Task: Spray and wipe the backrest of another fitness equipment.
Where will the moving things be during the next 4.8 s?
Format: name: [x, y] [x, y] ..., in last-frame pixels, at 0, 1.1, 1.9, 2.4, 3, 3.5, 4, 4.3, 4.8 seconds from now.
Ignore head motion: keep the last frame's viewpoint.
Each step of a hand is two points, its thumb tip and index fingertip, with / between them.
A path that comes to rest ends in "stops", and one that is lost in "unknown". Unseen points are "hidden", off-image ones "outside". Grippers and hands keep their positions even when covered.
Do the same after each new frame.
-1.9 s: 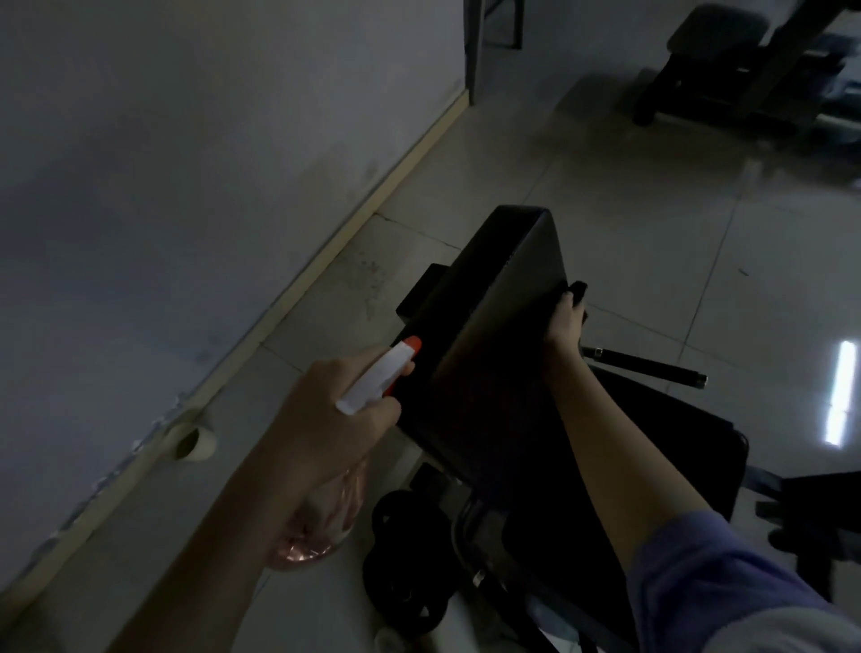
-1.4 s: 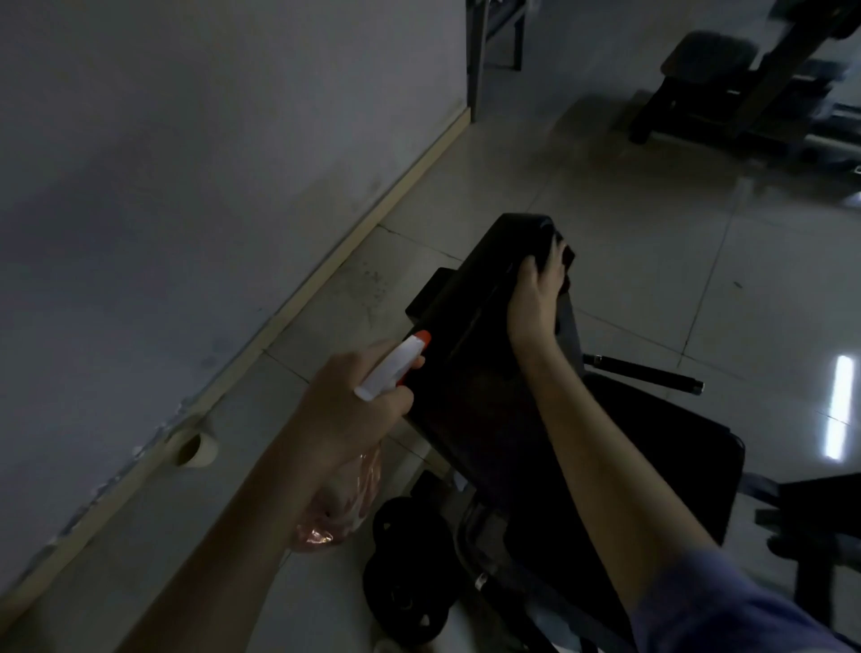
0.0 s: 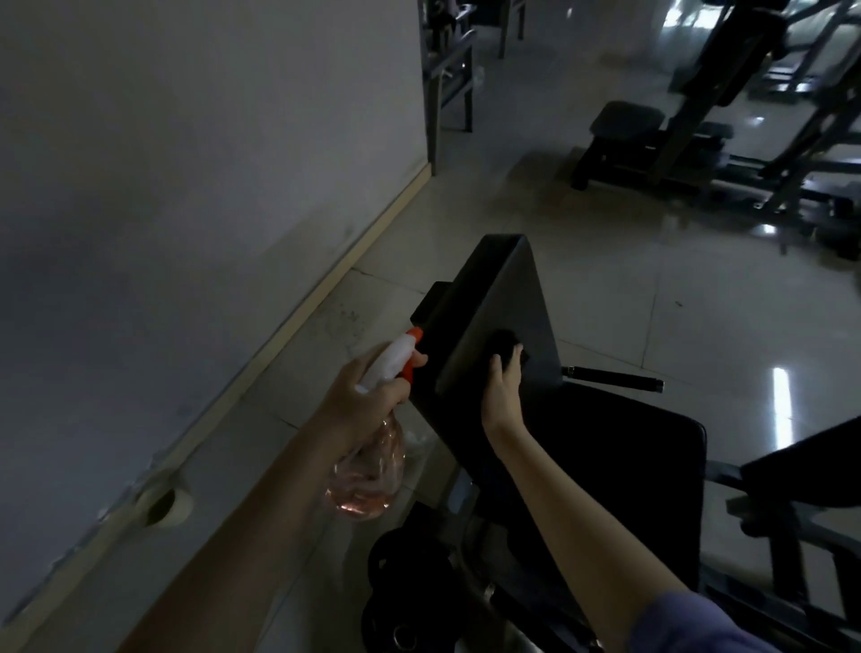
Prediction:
pink spray bottle with white and red nozzle: [374, 438] [333, 423] [279, 343] [360, 285] [427, 236] [457, 192] [521, 210] [551, 260] [567, 314]
black cleaning cloth: [506, 350] [466, 350] [460, 336] [491, 283] [519, 235] [539, 240] [572, 282] [582, 331] [568, 374]
left hand: [411, 383]/[429, 354] [374, 385]/[401, 339] [318, 326]/[336, 287] unknown
right hand: [492, 353]/[515, 337] [444, 349]/[472, 333] [445, 333]/[480, 324] unknown

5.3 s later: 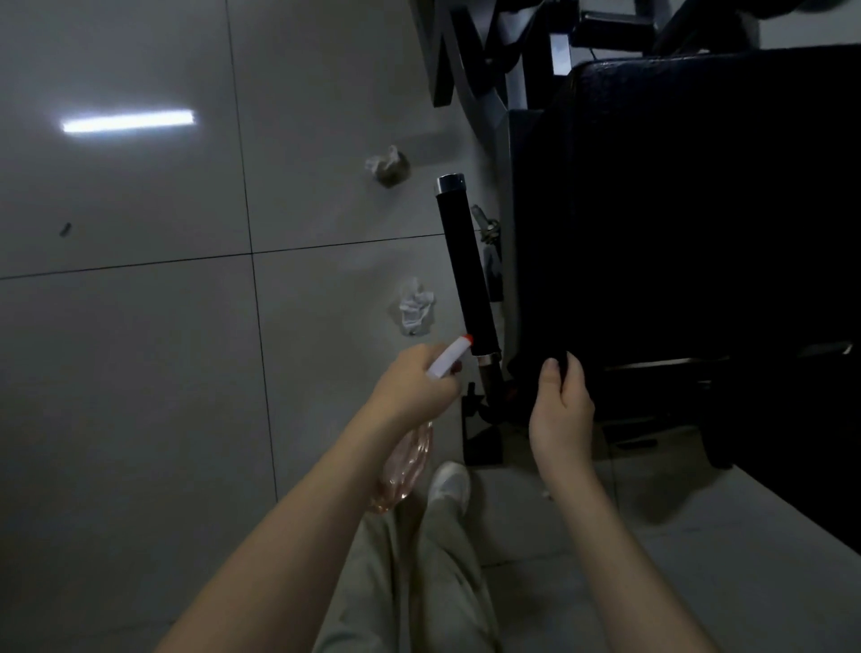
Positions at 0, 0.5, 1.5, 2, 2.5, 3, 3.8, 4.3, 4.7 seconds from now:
pink spray bottle with white and red nozzle: [410, 438] [412, 391] [396, 301] [367, 282] [348, 297] [337, 318] [350, 343] [358, 362] [358, 379]
black cleaning cloth: [549, 366] [529, 351] [514, 298] [474, 167] [442, 230] [444, 222] [456, 264] [460, 296] [476, 326]
left hand: [456, 377]/[471, 367] [447, 321]/[456, 323] [431, 230]/[437, 227] [407, 210]/[421, 195] [391, 222]/[406, 199] [379, 247]/[397, 219] [396, 278]/[404, 276] [405, 290]/[423, 275] [408, 306]/[410, 314]
right hand: [555, 359]/[563, 341] [538, 341]/[545, 321] [513, 295]/[512, 276] [467, 173]/[473, 143] [430, 161]/[440, 179] [457, 216]/[468, 187] [437, 247]/[476, 233] [455, 315]/[495, 280] [488, 342]/[502, 330]

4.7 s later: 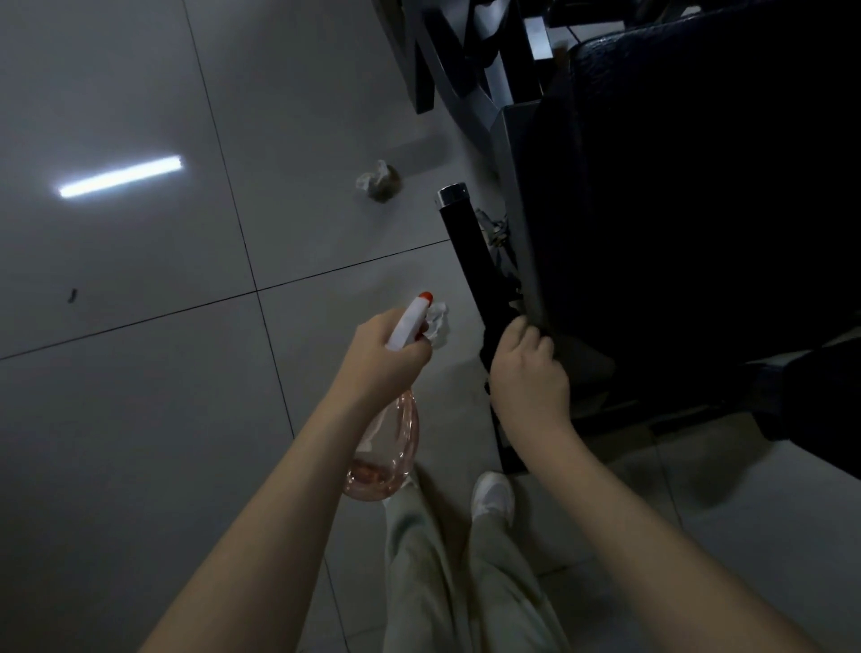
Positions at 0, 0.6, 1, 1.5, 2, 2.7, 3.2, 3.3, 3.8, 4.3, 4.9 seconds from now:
pink spray bottle with white and red nozzle: [387, 419] [401, 442] [402, 450] [388, 460] [383, 431] [368, 423] [363, 428] [364, 429] [357, 412] [344, 416] [361, 454]
black cleaning cloth: [500, 339] [511, 360] [503, 370] [472, 313] [473, 270] [499, 336] [461, 256] [464, 264] [440, 235] [452, 236] [472, 330]
left hand: [428, 333]/[431, 341] [438, 365]/[439, 365] [440, 374]/[439, 363] [420, 383]/[421, 383] [415, 352]/[423, 345] [401, 351]/[401, 348] [397, 357]/[404, 348] [398, 358]/[404, 352] [396, 343]/[409, 328] [380, 345]/[393, 331] [397, 385]/[406, 372]
right hand: [517, 355]/[529, 339] [499, 370]/[534, 314] [496, 395]/[525, 328] [463, 321]/[497, 261] [449, 267]/[491, 237] [490, 395]/[529, 373] [458, 275]/[492, 215] [465, 257]/[495, 218] [435, 181]/[443, 170] [467, 309]/[469, 304] [478, 379]/[477, 374]

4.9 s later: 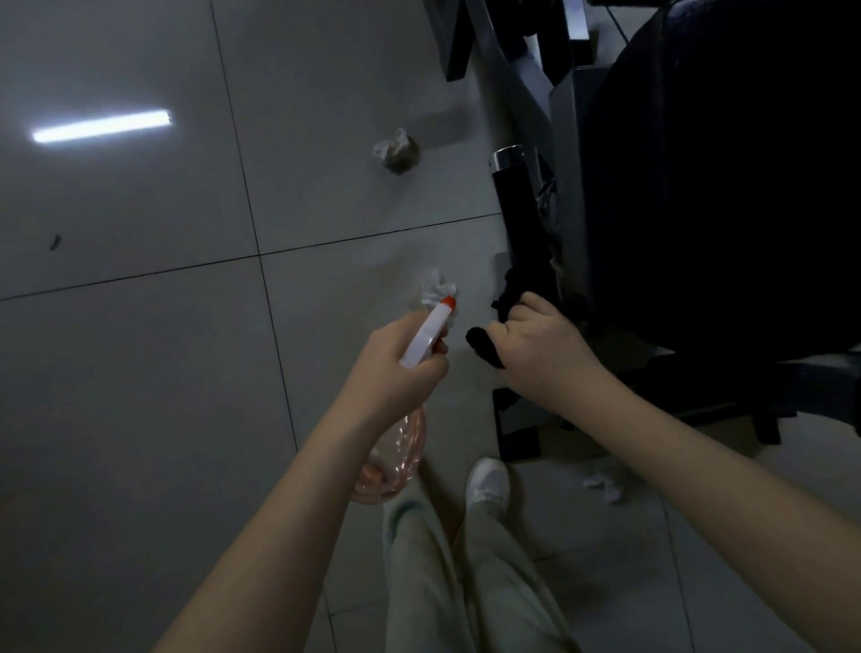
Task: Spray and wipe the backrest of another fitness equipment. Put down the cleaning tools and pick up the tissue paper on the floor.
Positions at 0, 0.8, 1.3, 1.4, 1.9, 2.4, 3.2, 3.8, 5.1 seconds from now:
pink spray bottle with white and red nozzle: [397, 425] [404, 433] [414, 433] [416, 433] [430, 445] [444, 477] [534, 597] outside outside
black cleaning cloth: [511, 307] [527, 185] [526, 268] [528, 275] [549, 365] [545, 378] [637, 519] outside outside
left hand: [441, 356]/[447, 343] [453, 367]/[446, 358] [474, 368]/[474, 360] [475, 370]/[474, 359] [494, 382]/[484, 373] [521, 426]/[506, 410] [697, 622]/[688, 552] outside outside
right hand: [511, 358]/[515, 353] [519, 185]/[530, 167] [530, 281]/[552, 260] [534, 295]/[555, 269] [554, 426]/[577, 389] [563, 457]/[549, 395] [707, 517]/[691, 512] outside outside

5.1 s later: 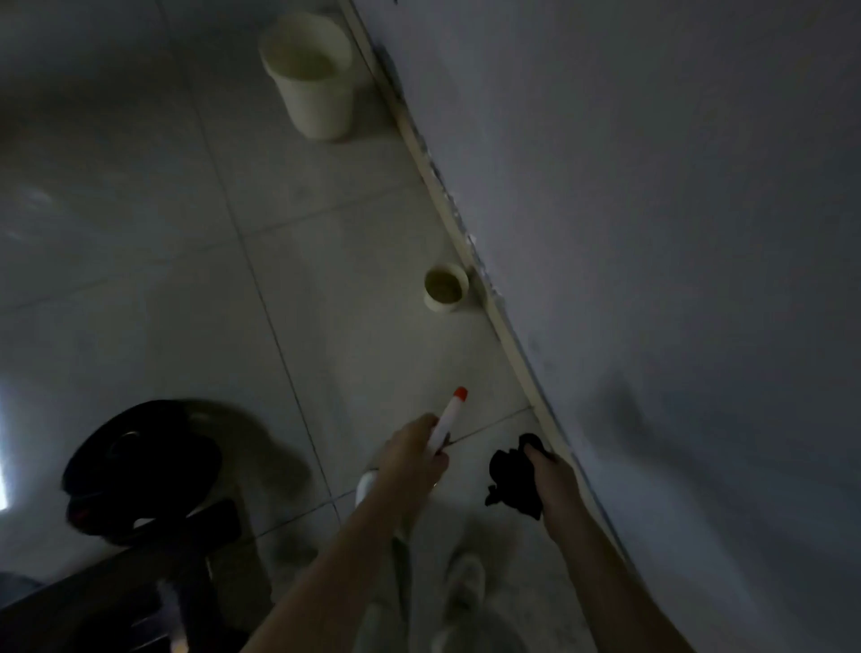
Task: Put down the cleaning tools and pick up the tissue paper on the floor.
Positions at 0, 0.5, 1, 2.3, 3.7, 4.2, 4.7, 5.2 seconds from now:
pink spray bottle with white and red nozzle: [424, 451] [478, 405] [500, 388] [494, 397] [494, 397] [494, 397] [494, 397] hidden
black cleaning cloth: [517, 479] [510, 441] [514, 434] [514, 429] [514, 429] [514, 429] [514, 429] hidden
crumpled white tissue: [301, 586] [301, 586] [301, 586] [301, 586] [312, 565] [291, 511] [241, 328] [175, 105]
left hand: [445, 453]/[447, 443] [483, 405]/[481, 399] [502, 391]/[499, 388] [417, 499]/[419, 503] [318, 565]/[304, 564] [297, 521]/[287, 520] [256, 338]/[250, 341] [188, 129]/[177, 128]
right hand: [519, 441]/[516, 453] [518, 423]/[512, 432] [525, 426]/[524, 435] [460, 446]/[455, 450] [376, 515]/[370, 519] [400, 469]/[388, 469] [351, 302]/[341, 298] [257, 101]/[247, 93]

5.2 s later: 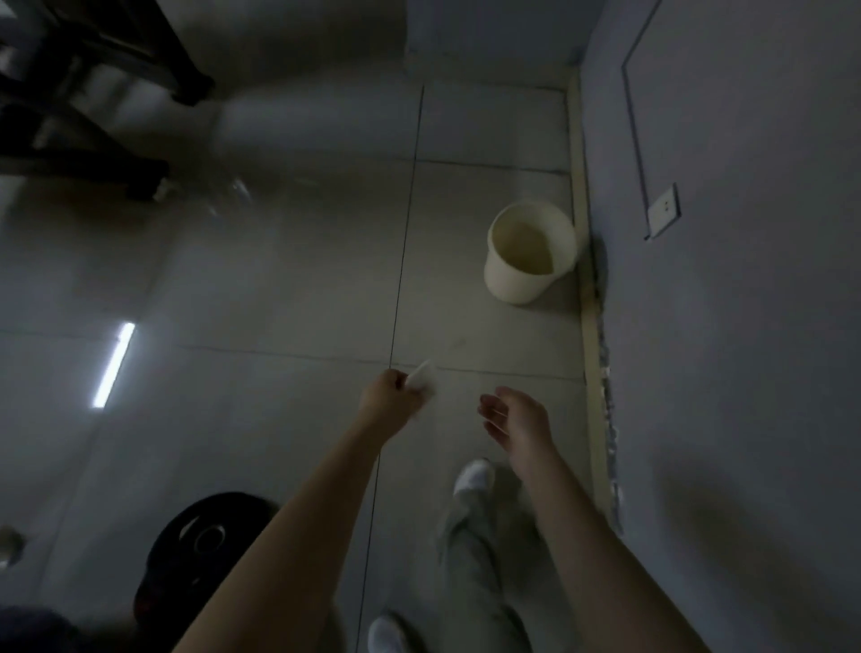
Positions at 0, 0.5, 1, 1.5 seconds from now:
crumpled white tissue: [421, 377] [497, 210] [532, 169] hidden
left hand: [421, 398]/[412, 398] [490, 248]/[488, 250] [537, 201]/[518, 211] [432, 170]/[434, 167]
right hand: [497, 397]/[493, 393] [541, 257]/[536, 258] [552, 222]/[548, 217] [502, 143]/[494, 146]

